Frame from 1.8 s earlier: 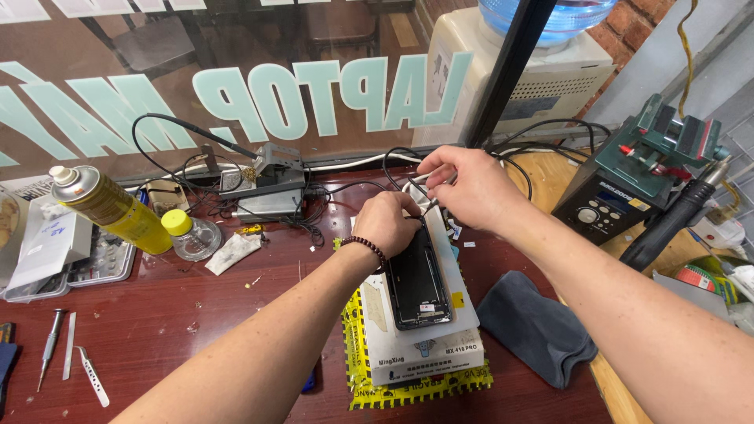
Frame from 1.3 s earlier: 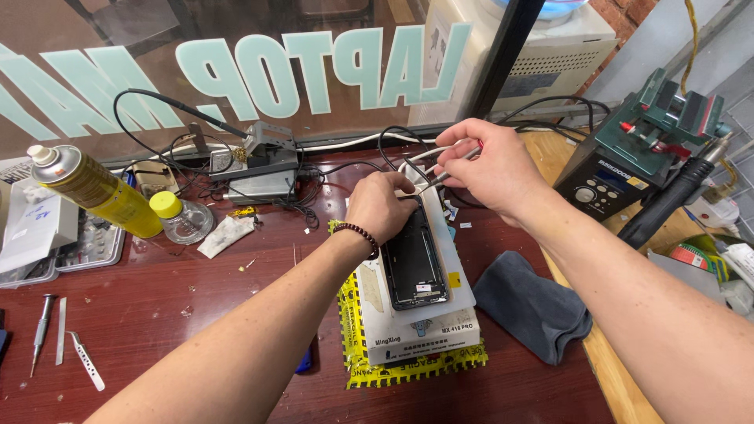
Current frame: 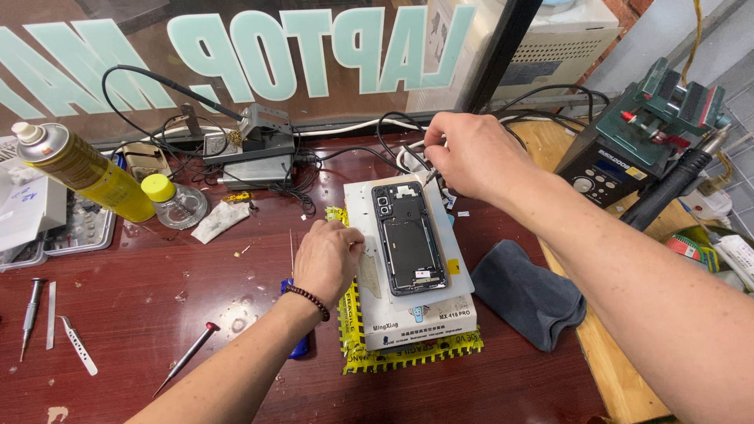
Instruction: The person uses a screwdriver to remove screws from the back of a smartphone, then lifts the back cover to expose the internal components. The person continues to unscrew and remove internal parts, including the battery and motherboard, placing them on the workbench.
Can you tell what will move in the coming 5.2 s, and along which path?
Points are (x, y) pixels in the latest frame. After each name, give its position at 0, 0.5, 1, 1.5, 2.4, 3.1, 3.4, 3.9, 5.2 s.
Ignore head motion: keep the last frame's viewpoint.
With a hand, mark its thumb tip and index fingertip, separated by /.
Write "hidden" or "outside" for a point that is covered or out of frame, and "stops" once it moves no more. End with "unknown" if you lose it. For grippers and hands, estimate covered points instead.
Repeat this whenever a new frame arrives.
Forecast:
silver precision screwdriver with red cap: (435, 168) (431, 171) (433, 170) (431, 170) (447, 161) (442, 162) (441, 162) (442, 161) (468, 185)
left hand: (359, 246)/(359, 244) (360, 248)/(360, 245) (363, 250)/(361, 248) (350, 226)/(348, 225) (390, 181)/(389, 182) (361, 249)/(368, 235) (363, 248)/(369, 236) (366, 245)/(369, 233) (355, 236)/(362, 227)
right hand: (431, 151)/(433, 144) (419, 150)/(415, 140) (419, 150)/(417, 143) (420, 149)/(414, 143) (440, 150)/(437, 135) (433, 155)/(431, 141) (433, 154)/(429, 139) (433, 154)/(428, 139) (460, 175)/(459, 161)

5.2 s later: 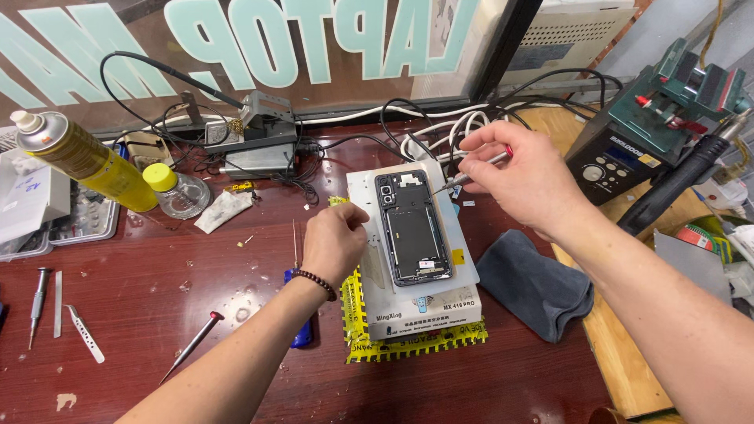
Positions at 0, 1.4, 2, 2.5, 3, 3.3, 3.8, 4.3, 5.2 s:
silver precision screwdriver with red cap: (472, 173) (468, 173) (465, 175) (423, 164) (432, 165) (438, 176) (447, 170) (450, 175) (498, 161)
left hand: (356, 226)/(363, 216) (364, 226)/(365, 211) (406, 221)/(408, 205) (421, 213)/(406, 207) (417, 216)/(410, 211) (420, 215)/(414, 203) (421, 215)/(417, 198) (423, 217)/(417, 203) (424, 193)/(437, 182)
right hand: (464, 163)/(463, 148) (458, 167)/(455, 150) (457, 168)/(455, 151) (418, 166)/(432, 154) (428, 171)/(406, 149) (421, 153)/(416, 144) (434, 153)/(422, 149) (446, 163)/(431, 151) (492, 152)/(481, 140)

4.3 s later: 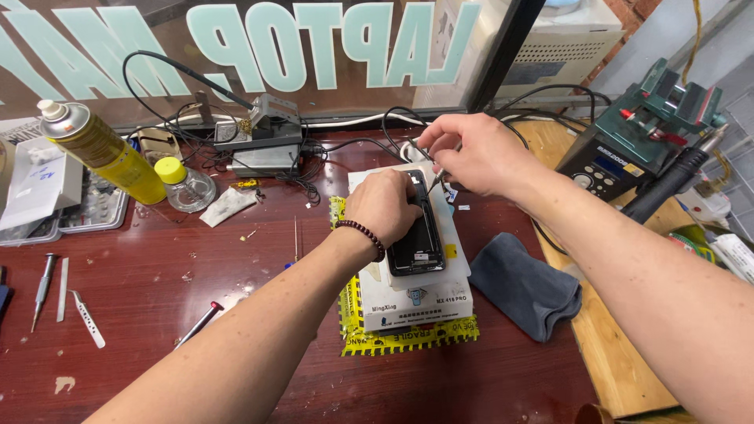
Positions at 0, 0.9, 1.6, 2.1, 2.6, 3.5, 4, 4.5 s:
silver precision screwdriver with red cap: (441, 173) (484, 161) (508, 172) (462, 190) (458, 191) (481, 215) (481, 261) (481, 261)
left hand: (414, 213)/(409, 201) (416, 191)/(429, 181) (420, 193)/(431, 168) (332, 216)/(329, 199) (355, 212)/(356, 194) (369, 227)/(366, 229) (372, 219)/(373, 226) (370, 217)/(372, 220)
right hand: (437, 162)/(424, 151) (479, 153)/(469, 141) (501, 163)/(494, 149) (453, 181)/(446, 172) (449, 180)/(443, 171) (478, 173)/(460, 158) (431, 207)/(434, 206) (435, 206)/(437, 210)

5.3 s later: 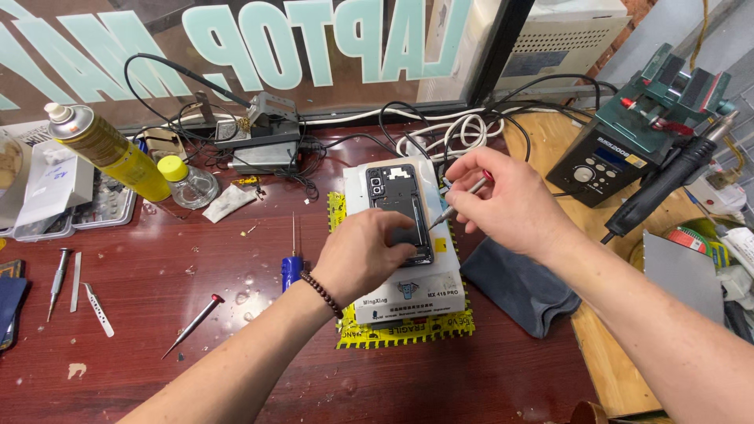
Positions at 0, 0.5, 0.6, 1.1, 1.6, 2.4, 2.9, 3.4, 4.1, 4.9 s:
silver precision screwdriver with red cap: (459, 203) (447, 218) (446, 218) (437, 218) (404, 229) (410, 216) (416, 215) (427, 213) (460, 217) (486, 204)
left hand: (409, 252)/(407, 230) (396, 257)/(396, 228) (395, 257)/(396, 228) (396, 258)/(398, 229) (401, 255)/(399, 244) (402, 255)/(402, 245) (399, 250)/(403, 244) (396, 252)/(405, 237) (399, 250)/(423, 192) (423, 251)/(428, 216)
right hand: (448, 193)/(449, 180) (435, 209)/(433, 197) (434, 210)/(432, 197) (424, 214)/(427, 199) (403, 234)/(398, 222) (403, 209)/(385, 209) (409, 207)/(389, 206) (422, 206)/(401, 200) (454, 204)/(445, 197) (481, 191)/(469, 177)

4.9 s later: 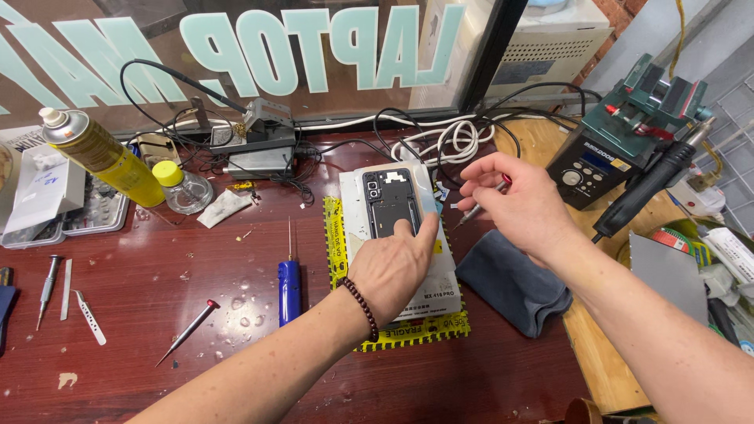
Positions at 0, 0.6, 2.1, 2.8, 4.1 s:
silver precision screwdriver with red cap: (481, 205) (478, 240) hidden (470, 266) hidden
black smartphone with exposed back: (394, 218) (394, 218) (394, 218) (394, 218) (384, 203)
translucent plastic sheet with yellow tab: (403, 221) (403, 221) (403, 221) (403, 222) (396, 201)
left hand: (421, 252)/(424, 218) (395, 222)/(401, 190) (364, 182)/(362, 197) (377, 198)/(366, 191) (360, 150)/(365, 158)
right hand: (476, 193)/(464, 180) (464, 246)/(454, 237) (459, 284)/(449, 248) (427, 205)/(424, 209) (397, 143)/(397, 148)

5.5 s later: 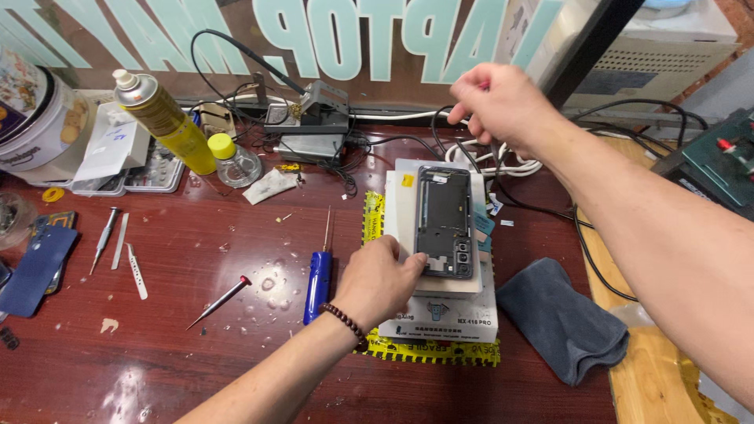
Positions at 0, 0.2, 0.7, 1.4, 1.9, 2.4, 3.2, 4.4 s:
silver precision screwdriver with red cap: (491, 141) (501, 107) (462, 149) (447, 155) (432, 158) (435, 157) (424, 161) (449, 150)
left hand: (419, 261)/(400, 274) (404, 213)/(381, 202) (423, 191)/(405, 182) (426, 193)/(420, 188) (426, 191)/(393, 153) (414, 179)/(414, 174) (420, 188)/(416, 183) (379, 204)/(376, 211)
right hand: (454, 92)/(455, 94) (519, 68)/(514, 86) (465, 134)/(466, 118) (451, 137)/(449, 127) (417, 150)/(427, 136) (432, 140)/(413, 133) (418, 139)/(402, 131) (445, 139)/(437, 126)

